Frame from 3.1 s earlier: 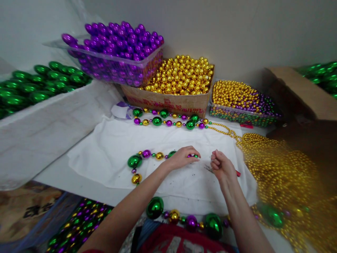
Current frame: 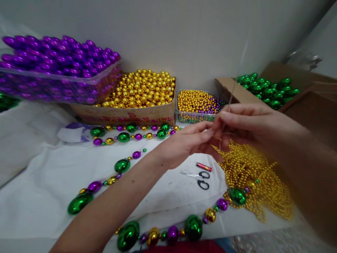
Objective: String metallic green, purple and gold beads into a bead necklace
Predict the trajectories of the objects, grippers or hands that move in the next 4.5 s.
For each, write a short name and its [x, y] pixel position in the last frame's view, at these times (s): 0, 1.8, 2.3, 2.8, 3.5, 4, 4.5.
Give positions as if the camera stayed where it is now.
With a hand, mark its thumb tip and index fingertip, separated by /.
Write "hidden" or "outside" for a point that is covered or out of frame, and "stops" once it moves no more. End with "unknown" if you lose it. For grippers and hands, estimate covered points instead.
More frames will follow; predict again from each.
green, purple and gold bead necklace: [153, 235] hidden [198, 209] [203, 219] [176, 234] [160, 235] [129, 236]

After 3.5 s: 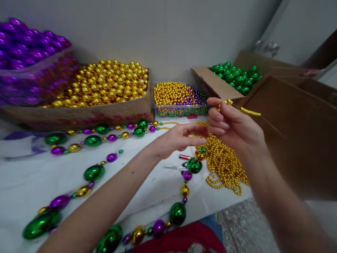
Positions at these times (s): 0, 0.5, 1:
green, purple and gold bead necklace: [138, 234] [131, 237] [102, 247]
left hand: [207, 143]/[211, 133] [173, 169]/[172, 169] [143, 179]/[143, 179]
right hand: [220, 103]/[214, 102] [244, 99]/[243, 108] [216, 165]/[215, 169]

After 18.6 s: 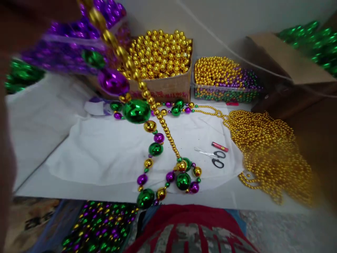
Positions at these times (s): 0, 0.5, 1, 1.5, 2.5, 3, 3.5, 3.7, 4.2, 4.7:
green, purple and gold bead necklace: hidden [126, 155] [138, 182] [173, 193] [194, 195] [183, 193] [178, 189] [175, 189] [172, 191] [170, 195]
black-handled scissors: [213, 156] [213, 156] [213, 156] [215, 158] [205, 145] [235, 130] [257, 143] [231, 157] [227, 161] [226, 162]

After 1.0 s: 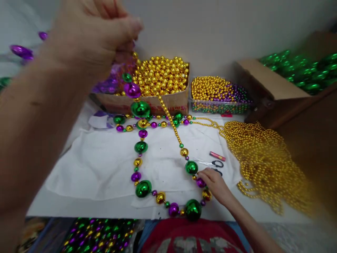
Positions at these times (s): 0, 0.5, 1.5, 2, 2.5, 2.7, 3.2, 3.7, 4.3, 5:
green, purple and gold bead necklace: [143, 188] [174, 200] [194, 200] [184, 199] [179, 195] [177, 195] [173, 200] [171, 204] [167, 206] [154, 210]
black-handled scissors: [213, 166] [214, 168] [204, 154] [230, 140] [251, 152] [229, 166] [225, 171] stops
left hand: [138, 38]/[149, 53] [191, 130]/[183, 134] [205, 128]/[193, 131] [185, 129]/[175, 133] [161, 122]/[152, 127] [183, 132]/[175, 138] [190, 140]/[187, 147] [187, 143]/[185, 148] [195, 150]/[193, 157] [189, 116]/[186, 117]
right hand: [201, 173]/[198, 176] [223, 175]/[214, 168] [208, 166]/[205, 155] [234, 148]/[232, 141] [258, 160]/[258, 153] [228, 168]/[229, 161] [230, 172]/[227, 166] [184, 153]/[185, 154] [191, 160]/[192, 165] [203, 98]/[205, 102]

